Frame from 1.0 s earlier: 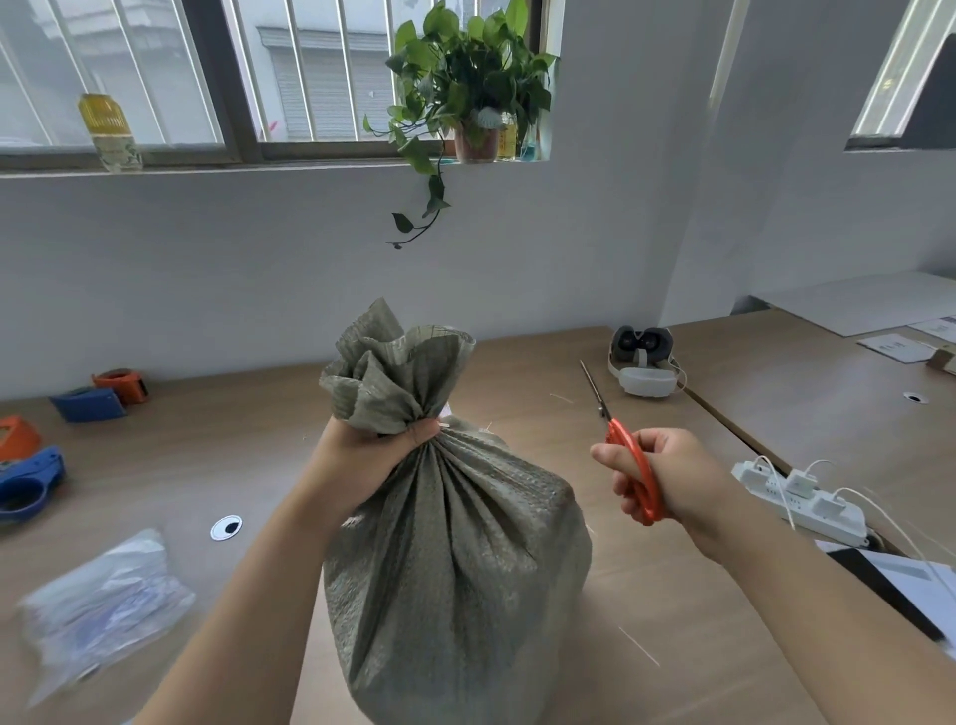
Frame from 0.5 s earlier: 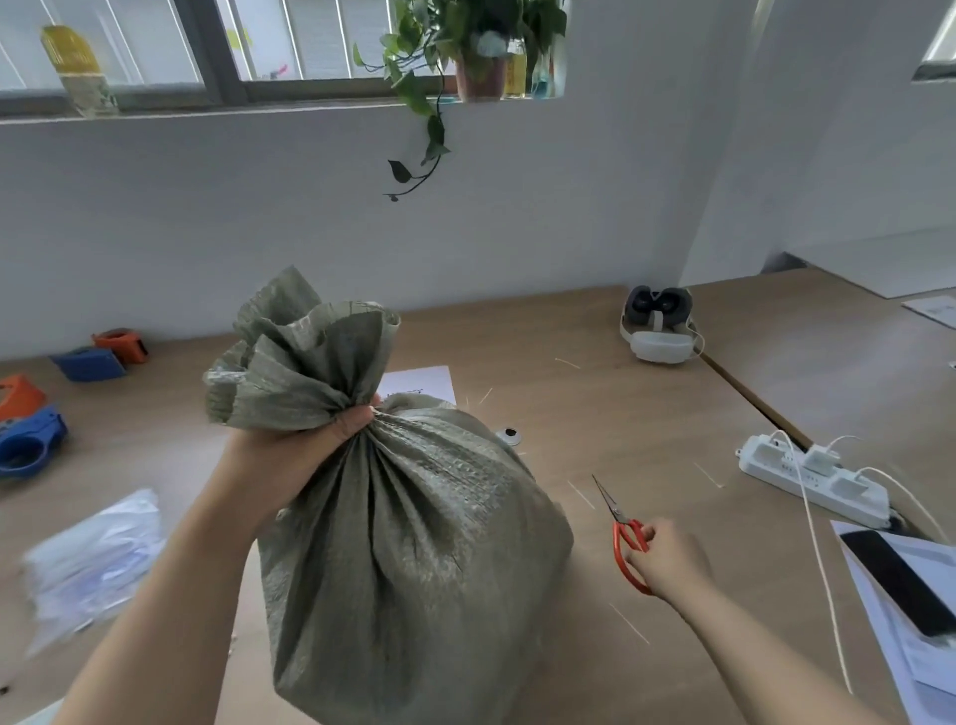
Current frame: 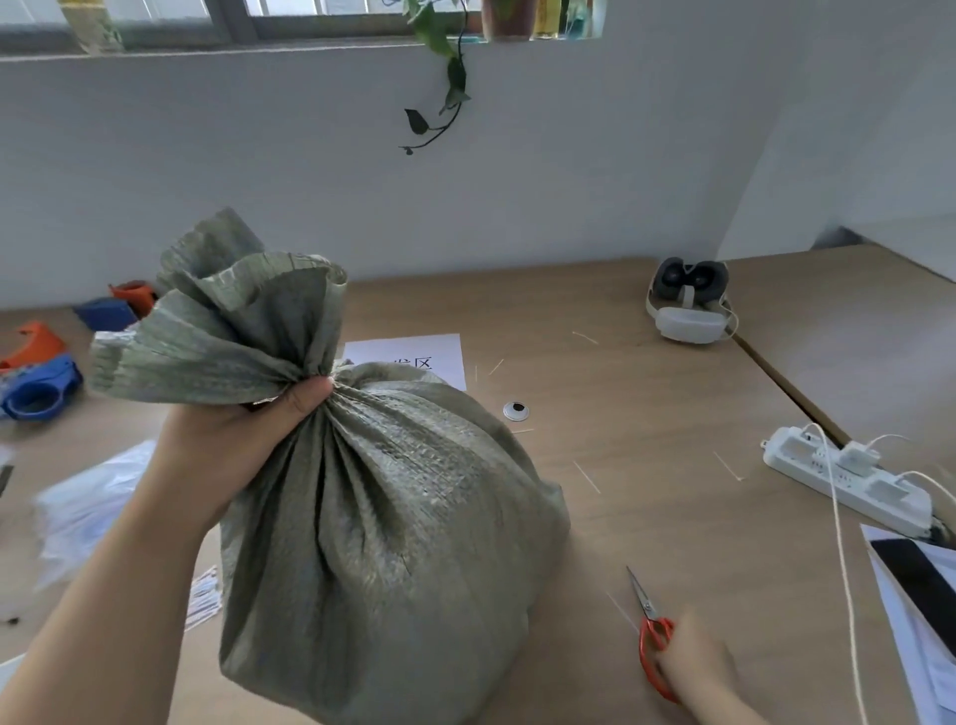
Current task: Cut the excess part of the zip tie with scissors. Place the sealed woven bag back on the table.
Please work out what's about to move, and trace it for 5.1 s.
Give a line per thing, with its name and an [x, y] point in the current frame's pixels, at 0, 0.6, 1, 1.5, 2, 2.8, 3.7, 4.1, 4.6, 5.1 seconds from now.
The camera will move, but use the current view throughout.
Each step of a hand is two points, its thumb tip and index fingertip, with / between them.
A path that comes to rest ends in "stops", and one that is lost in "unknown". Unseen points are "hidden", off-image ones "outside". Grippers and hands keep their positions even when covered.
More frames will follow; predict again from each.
gray-green woven bag: [381, 516] [382, 526] [389, 522] [396, 513] [402, 496] [336, 515] [370, 293] [363, 240] [366, 246] [359, 261]
left hand: [320, 382]/[307, 383] [316, 405]/[300, 397] [240, 489]/[196, 443] [217, 526]/[259, 498] [230, 477]/[250, 468] [173, 480]/[255, 479] [240, 266]/[288, 285] [252, 222]/[293, 235] [269, 226]/[302, 236] [278, 250]/[303, 256]
right hand: [651, 627]/[678, 644] [610, 527]/[621, 513] [459, 399]/[446, 382] [470, 432]/[452, 416] [489, 442]/[495, 419] [418, 470]/[418, 442] [430, 256]/[427, 245] [403, 202]/[418, 204] [408, 224]/[417, 213] [402, 240]/[409, 227]

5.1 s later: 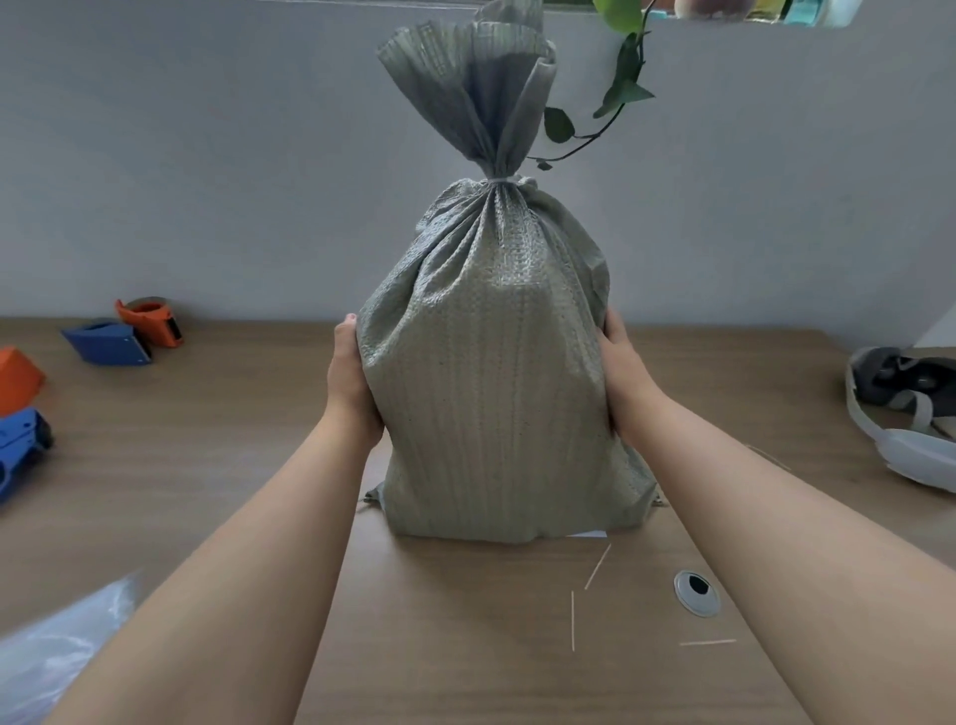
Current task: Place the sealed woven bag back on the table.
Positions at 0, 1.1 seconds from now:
left hand: [365, 312]/[400, 320] [357, 317]/[378, 326]
right hand: [570, 314]/[582, 291] [588, 330]/[593, 311]

